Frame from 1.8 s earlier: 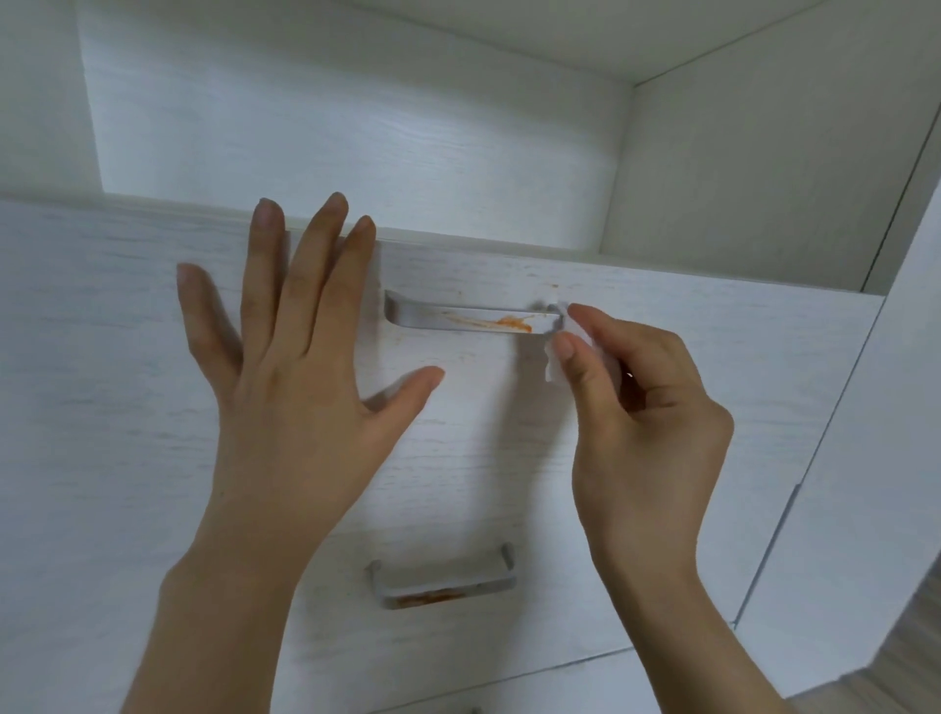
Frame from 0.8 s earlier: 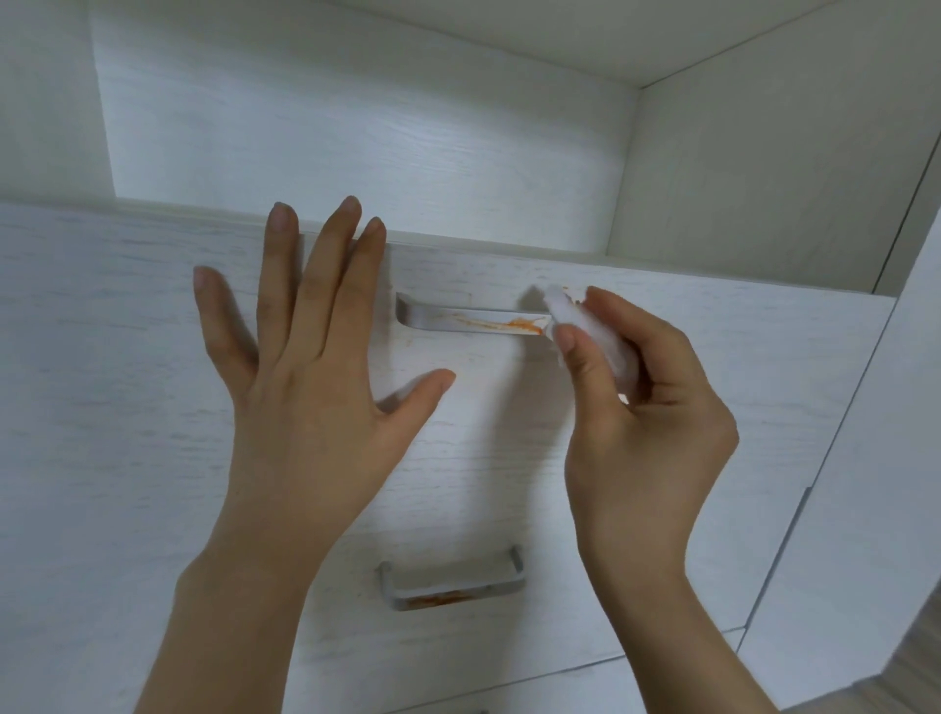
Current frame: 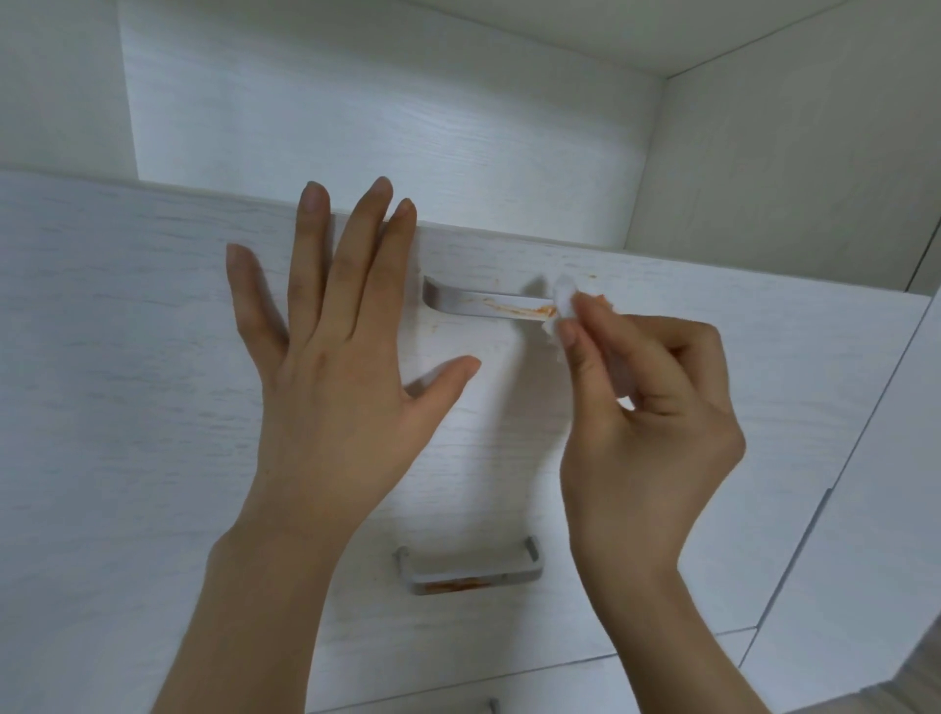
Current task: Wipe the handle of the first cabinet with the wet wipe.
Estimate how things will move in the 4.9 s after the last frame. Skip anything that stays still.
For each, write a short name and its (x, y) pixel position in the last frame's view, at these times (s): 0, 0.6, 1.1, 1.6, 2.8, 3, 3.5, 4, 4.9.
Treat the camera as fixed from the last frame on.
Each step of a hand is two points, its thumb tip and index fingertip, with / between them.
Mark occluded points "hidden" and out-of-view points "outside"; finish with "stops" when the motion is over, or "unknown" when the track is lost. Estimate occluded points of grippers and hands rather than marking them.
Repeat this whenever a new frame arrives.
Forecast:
white wet wipe: (576, 318) (573, 318) (572, 311) (537, 313) (526, 315) (527, 317) (503, 320) (491, 319) (444, 315)
left hand: (468, 344)/(387, 201) (474, 350)/(389, 199) (467, 355)/(387, 201) (461, 359)/(388, 203) (459, 360)/(385, 202) (461, 358)/(387, 205) (455, 355)/(385, 211) (445, 367)/(380, 220) (419, 380)/(345, 245)
right hand: (574, 317)/(597, 279) (564, 320)/(577, 291) (562, 313)/(580, 279) (531, 326)/(536, 300) (519, 306)/(538, 275) (519, 305)/(537, 280) (498, 302)/(513, 283) (491, 308)/(502, 290) (458, 308)/(472, 279)

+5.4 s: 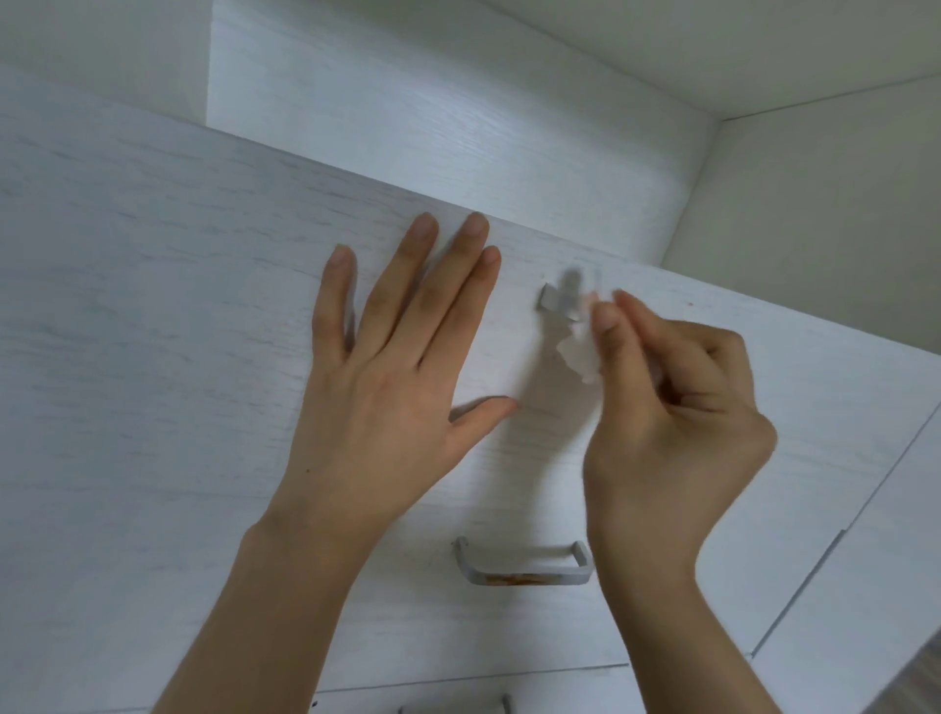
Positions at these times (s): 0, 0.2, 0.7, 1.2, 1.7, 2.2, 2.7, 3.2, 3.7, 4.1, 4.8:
white wet wipe: (590, 333) (561, 324) (535, 333) (664, 341) (691, 374) (625, 582) (595, 591) (580, 597) (594, 578) (592, 567) (590, 577)
left hand: (506, 381)/(468, 241) (500, 380)/(457, 244) (505, 363)/(451, 244) (504, 373)/(451, 244) (489, 456)/(440, 341) (466, 563)/(422, 471) (464, 554)/(414, 470) stops
right hand: (602, 313)/(618, 286) (567, 313)/(587, 287) (556, 291)/(563, 308) (700, 305)/(700, 318) (714, 360)/(708, 363) (637, 561)/(640, 561) (612, 580)/(605, 565) (591, 586)/(596, 568) (602, 576)/(607, 554) (599, 569)/(603, 535) (601, 581)/(603, 559)

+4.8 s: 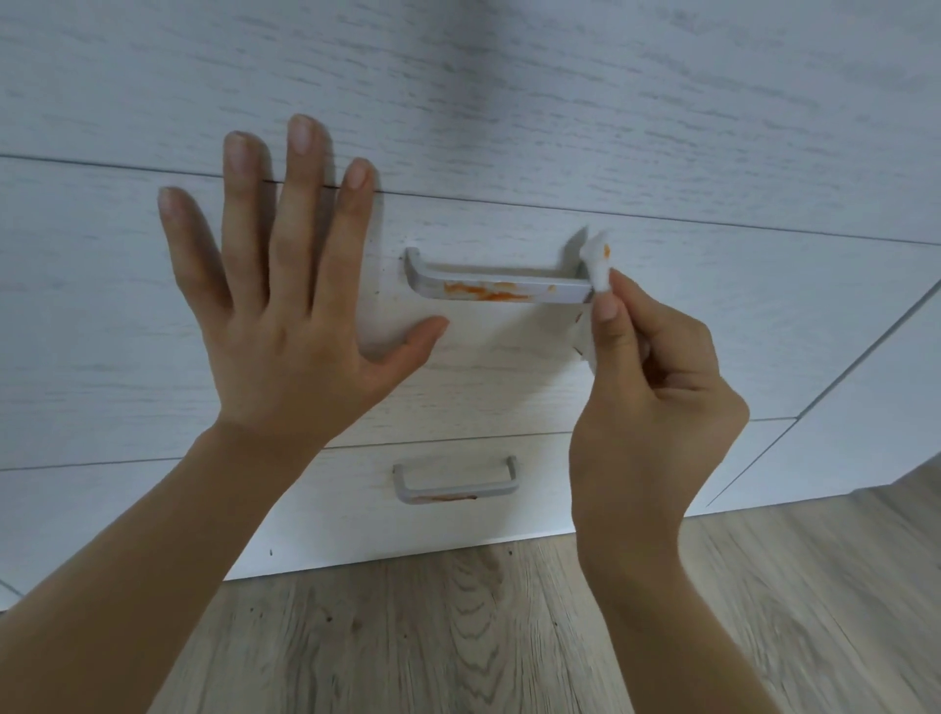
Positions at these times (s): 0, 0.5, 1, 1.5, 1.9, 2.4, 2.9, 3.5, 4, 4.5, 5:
white wet wipe: (597, 291) (593, 329) (627, 317) (614, 306) (597, 312) (599, 311) (586, 321) (573, 317) (535, 307) (518, 307) (525, 306)
left hand: (432, 290)/(328, 153) (430, 289)/(326, 157) (432, 288)/(328, 151) (431, 289)/(328, 152) (429, 290)/(329, 156) (428, 289)/(329, 157) (431, 287)/(331, 153) (430, 294)/(331, 157) (430, 295)/(338, 156) (426, 296)/(338, 163) (412, 312)/(346, 198)
right hand: (613, 295)/(617, 264) (612, 310)/(617, 286) (593, 282)/(636, 286) (630, 293)/(651, 270) (601, 300)/(625, 261) (593, 288)/(612, 252) (580, 294)/(601, 264) (556, 305)/(586, 263) (536, 306)/(546, 269) (520, 306)/(529, 274) (522, 307)/(545, 262)

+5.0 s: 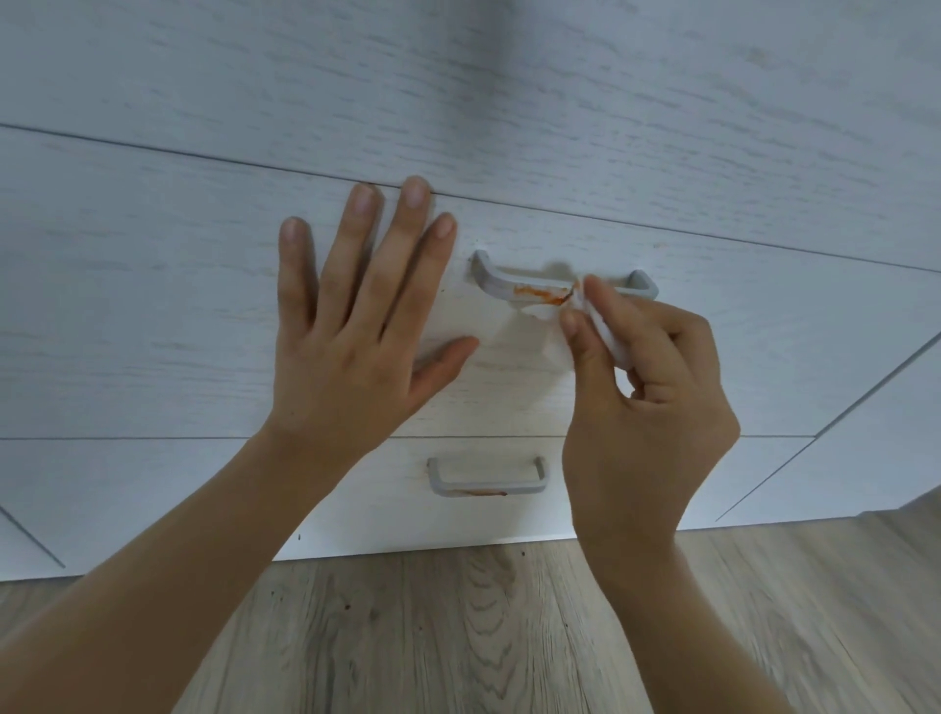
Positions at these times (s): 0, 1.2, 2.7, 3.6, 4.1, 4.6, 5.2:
white wet wipe: (585, 312) (555, 306) (513, 304) (527, 304) (472, 306) (470, 320) (665, 335)
right hand: (582, 313)/(609, 272) (550, 314)/(577, 276) (515, 311)/(537, 273) (520, 311)/(554, 264) (485, 312)/(504, 272) (474, 300)/(488, 269) (685, 306)/(677, 306)

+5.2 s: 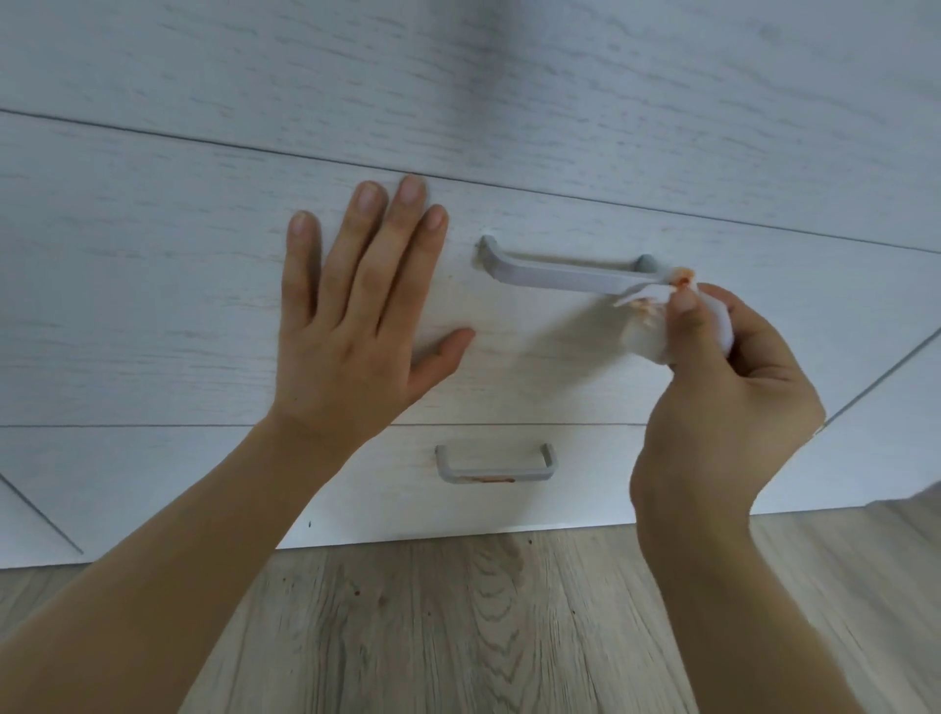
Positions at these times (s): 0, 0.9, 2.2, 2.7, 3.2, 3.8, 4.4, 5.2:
white wet wipe: (672, 318) (563, 498) (552, 500) (516, 502) (506, 504) (491, 502) (480, 501) (459, 506)
left hand: (461, 301)/(416, 193) (441, 477)/(405, 397) (441, 466)/(406, 398) (442, 473)/(408, 400) stops
right hand: (693, 289)/(685, 289) (556, 472)/(575, 467) (554, 477)/(563, 465) (516, 477)/(521, 476) (503, 479)/(508, 484) (494, 477)/(494, 485) (481, 482)/(479, 485) (456, 482)/(460, 481)

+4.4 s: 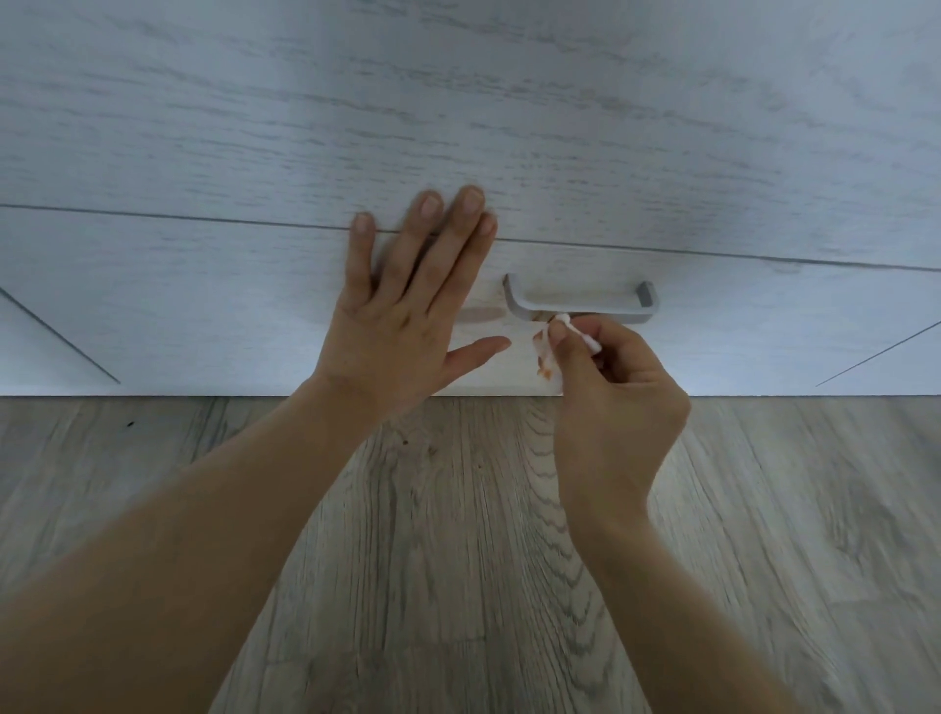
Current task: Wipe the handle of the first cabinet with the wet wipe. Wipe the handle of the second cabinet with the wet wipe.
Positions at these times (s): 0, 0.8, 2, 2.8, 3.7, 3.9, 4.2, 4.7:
white wet wipe: (560, 343) (535, 347) (526, 345) (677, 289) hidden hidden hidden hidden
left hand: (507, 326)/(479, 210) (507, 322)/(476, 208) (503, 325)/(478, 213) (473, 353)/(475, 230) unknown
right hand: (561, 321)/(561, 322) (532, 318)/(539, 315) (510, 305)/(572, 310) (663, 250)/(711, 259) unknown

